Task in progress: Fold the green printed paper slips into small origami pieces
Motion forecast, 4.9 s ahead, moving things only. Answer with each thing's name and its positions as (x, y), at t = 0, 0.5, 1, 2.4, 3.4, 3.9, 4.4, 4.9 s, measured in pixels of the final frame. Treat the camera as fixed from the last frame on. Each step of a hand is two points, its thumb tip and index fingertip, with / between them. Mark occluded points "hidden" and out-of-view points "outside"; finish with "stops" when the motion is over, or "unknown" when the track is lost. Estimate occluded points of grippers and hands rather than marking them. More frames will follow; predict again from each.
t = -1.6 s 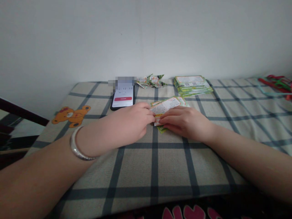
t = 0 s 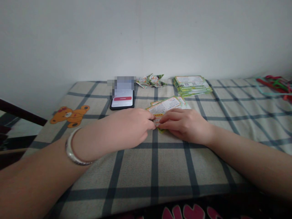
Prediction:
partly folded green printed paper slip: (159, 119) (159, 119) (161, 119) (164, 119) (163, 117) (164, 116) (167, 109) (166, 110)
left hand: (147, 130)/(152, 133) (148, 127)/(153, 133) (148, 127)/(156, 133) (148, 125)/(152, 132) (158, 123)/(156, 111) (156, 117)/(158, 110) (159, 116)/(162, 110) (157, 116)/(163, 109)
right hand: (167, 129)/(158, 129) (165, 130)/(158, 128) (170, 130)/(167, 129) (183, 123)/(178, 129) (171, 123)/(165, 111) (172, 118)/(167, 107) (178, 111)/(174, 112) (177, 112)/(174, 114)

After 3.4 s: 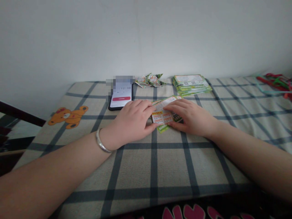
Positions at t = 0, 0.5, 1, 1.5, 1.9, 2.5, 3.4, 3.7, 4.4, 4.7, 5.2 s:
partly folded green printed paper slip: (162, 117) (162, 116) (165, 108) (164, 110) (162, 109) (162, 111) (163, 113) stops
left hand: (157, 123)/(154, 111) (154, 117)/(156, 110) (157, 116)/(160, 110) (155, 116)/(161, 109) (152, 114)/(158, 103) (155, 114)/(158, 109) (157, 124)/(162, 124) (157, 124)/(161, 126) (158, 126)/(161, 128) (159, 125)/(162, 127) (160, 126)/(163, 126)
right hand: (170, 123)/(163, 110) (171, 118)/(165, 107) (176, 111)/(172, 112) (176, 112)/(173, 113) (171, 119)/(167, 117) (173, 121)/(167, 122) (175, 121)/(170, 124) (173, 119)/(170, 121) (169, 116)/(168, 115) stops

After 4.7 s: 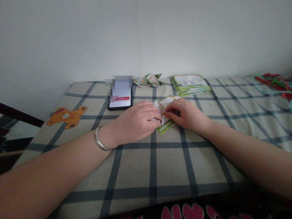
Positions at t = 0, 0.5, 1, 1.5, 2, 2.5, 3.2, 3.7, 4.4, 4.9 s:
right hand: (167, 114)/(166, 114) (168, 114)/(167, 114) (169, 114)/(168, 115) (168, 114)/(167, 115) (168, 118)/(165, 119) (168, 118)/(167, 119) (168, 119)/(166, 119) (170, 122)/(167, 124) (174, 122)/(166, 124) (177, 118)/(170, 120)

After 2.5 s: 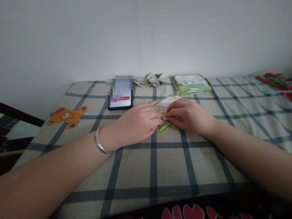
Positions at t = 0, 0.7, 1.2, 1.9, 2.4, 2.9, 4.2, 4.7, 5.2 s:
left hand: (158, 126)/(163, 124) (156, 126)/(161, 124) (157, 126)/(159, 126) (155, 128)/(159, 127) (154, 127)/(161, 127) (152, 127)/(162, 127) (153, 125)/(162, 127) (157, 124)/(164, 121) (159, 124)/(154, 122)
right hand: (168, 118)/(168, 119) (169, 119)/(166, 119) (171, 122)/(168, 124) (175, 122)/(167, 124) (178, 118)/(170, 120) (182, 115)/(174, 117) (183, 111)/(182, 114) (177, 111)/(172, 110) (173, 120)/(168, 120)

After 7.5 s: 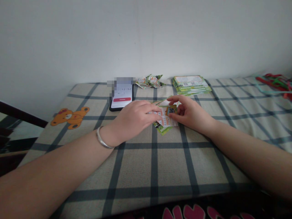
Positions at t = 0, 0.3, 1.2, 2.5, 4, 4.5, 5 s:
left hand: (156, 119)/(159, 119) (157, 120)/(162, 118) (155, 121)/(160, 119) (152, 125)/(161, 128) (154, 125)/(164, 126) (153, 126)/(163, 127) (155, 127)/(165, 126)
right hand: (170, 115)/(167, 102) (170, 116)/(166, 101) (172, 119)/(166, 121) (173, 117)/(172, 117) (170, 119)/(167, 119) stops

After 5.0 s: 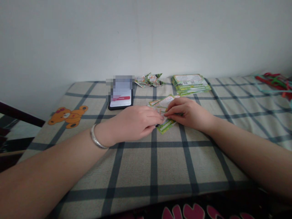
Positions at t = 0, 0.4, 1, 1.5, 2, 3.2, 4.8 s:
left hand: (155, 126)/(165, 124) (156, 125)/(164, 124) (154, 124)/(162, 124) (156, 124)/(161, 124) (155, 124)/(162, 126) (152, 122)/(161, 128) (145, 115)/(151, 116)
right hand: (168, 117)/(165, 118) (169, 118)/(166, 119) (169, 123)/(165, 123) (169, 122)/(169, 123) (174, 118)/(172, 118) (182, 113)/(183, 117) (181, 114)/(183, 117)

